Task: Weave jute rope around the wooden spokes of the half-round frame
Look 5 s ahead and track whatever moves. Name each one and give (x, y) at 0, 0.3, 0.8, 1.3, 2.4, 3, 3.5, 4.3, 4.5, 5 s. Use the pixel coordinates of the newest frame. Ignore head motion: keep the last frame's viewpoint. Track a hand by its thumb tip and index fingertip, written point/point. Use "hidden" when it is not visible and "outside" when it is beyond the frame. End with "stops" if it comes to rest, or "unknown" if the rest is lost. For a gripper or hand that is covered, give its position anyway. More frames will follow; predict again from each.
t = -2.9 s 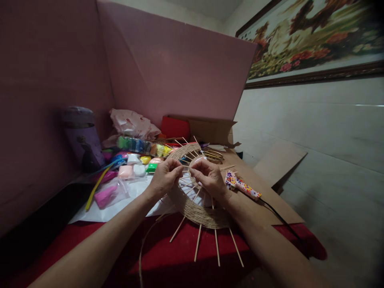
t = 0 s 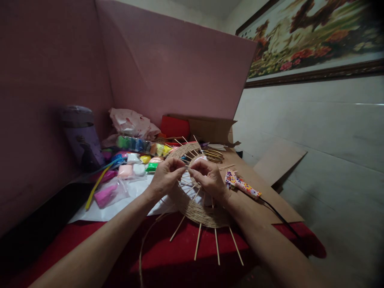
left hand: (187, 169)/(184, 167) (185, 166)/(183, 169) (185, 163)/(184, 169) (189, 168)/(192, 169) (185, 162)/(188, 173) (189, 167)/(186, 174) (190, 169)/(187, 171) (192, 169)/(184, 172) (191, 170)/(184, 174) (184, 162)/(178, 170)

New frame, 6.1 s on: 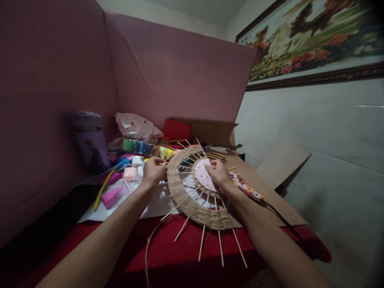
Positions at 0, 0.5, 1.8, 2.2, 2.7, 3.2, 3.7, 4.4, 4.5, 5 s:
half-round woven frame with wooden spokes: (195, 186) (197, 176) hidden (210, 159) (212, 161) (215, 159) (215, 160) (215, 161) (212, 162) (197, 165)
jute rope: (147, 247) (147, 241) (172, 206) (175, 209) (176, 211) (180, 212) (184, 214) (189, 216) (188, 216) (189, 221)
left hand: (167, 165)/(165, 162) (167, 149)/(164, 155) (183, 162)/(179, 164) (181, 170)/(183, 166) (184, 171)/(185, 168) (187, 169)/(184, 176) (188, 173)/(191, 174) (195, 175)/(191, 173) (194, 175)/(191, 176) (184, 173)/(180, 178)

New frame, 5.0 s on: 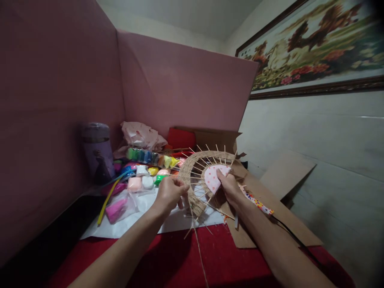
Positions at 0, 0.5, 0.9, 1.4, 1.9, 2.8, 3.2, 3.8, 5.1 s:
jute rope: (197, 240) (197, 238) (197, 238) (202, 237) (204, 238) (210, 242) (211, 239) (212, 243) (205, 239)
left hand: (190, 186)/(187, 191) (190, 183)/(188, 193) (190, 181)/(189, 193) (191, 187)/(192, 190) (190, 189)/(192, 195) (173, 171)/(175, 175) (193, 175)/(194, 185) (209, 218)/(209, 222) (190, 187)/(195, 189)
right hand: (216, 168)/(219, 170) (188, 196)/(190, 193) (191, 191)/(189, 192) (194, 188)/(194, 192) (197, 191)/(193, 192) (199, 187)/(196, 191) (200, 183)/(196, 184) (200, 184)/(197, 185) (196, 187)/(194, 187)

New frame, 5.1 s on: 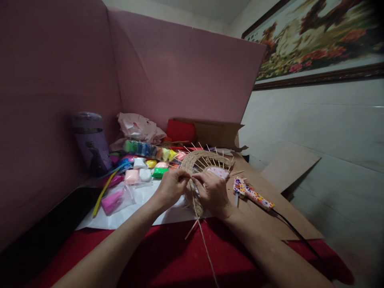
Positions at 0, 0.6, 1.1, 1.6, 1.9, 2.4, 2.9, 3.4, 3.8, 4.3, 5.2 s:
half-round woven frame with wooden spokes: (203, 167) (203, 167) (203, 167) (203, 167) (203, 167) (203, 167) (203, 167) (203, 167) (203, 167) (203, 167) (199, 177)
jute rope: (201, 231) (202, 231) (204, 232) (198, 230) (206, 247) (205, 234) (211, 232) (212, 234) (209, 230) (198, 245) (198, 245)
left hand: (187, 180)/(192, 182) (186, 180)/(194, 180) (187, 177)/(193, 178) (191, 175)/(190, 177) (188, 174)/(189, 177) (186, 170)/(186, 173) (194, 182)/(200, 185) (192, 176)/(193, 181) (198, 178)/(195, 187) (172, 159)/(167, 159) (176, 161)/(182, 161)
right hand: (194, 180)/(192, 179) (196, 178)/(194, 181) (206, 169)/(205, 172) (205, 173)/(206, 185) (201, 226)/(197, 234) (193, 182)/(199, 189) (201, 173)/(204, 182) (212, 176)/(214, 184) (209, 176)/(206, 190) (226, 167)/(226, 171) (217, 166)/(219, 170)

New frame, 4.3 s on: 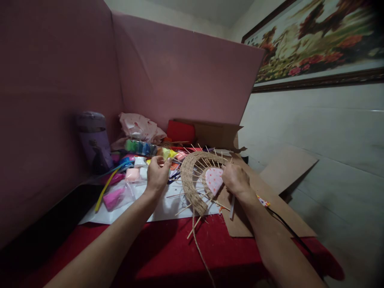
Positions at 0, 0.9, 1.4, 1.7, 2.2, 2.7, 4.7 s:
half-round woven frame with wooden spokes: (202, 175) (198, 174) (196, 165) (206, 158) (228, 149) (234, 148) hidden
jute rope: (196, 240) (196, 240) (197, 239) (193, 241) (206, 233) (209, 231) (174, 235)
left hand: (172, 158)/(167, 158) (175, 160)/(181, 161) (168, 156)/(176, 155) (170, 152)/(176, 151) (175, 155)/(179, 168) (197, 175)/(190, 177) (192, 189)/(192, 191)
right hand: (224, 167)/(224, 171) (216, 165)/(217, 170) (212, 160)/(215, 163) (220, 155)/(221, 155) (234, 153)/(236, 151) (239, 153)/(240, 150) unknown

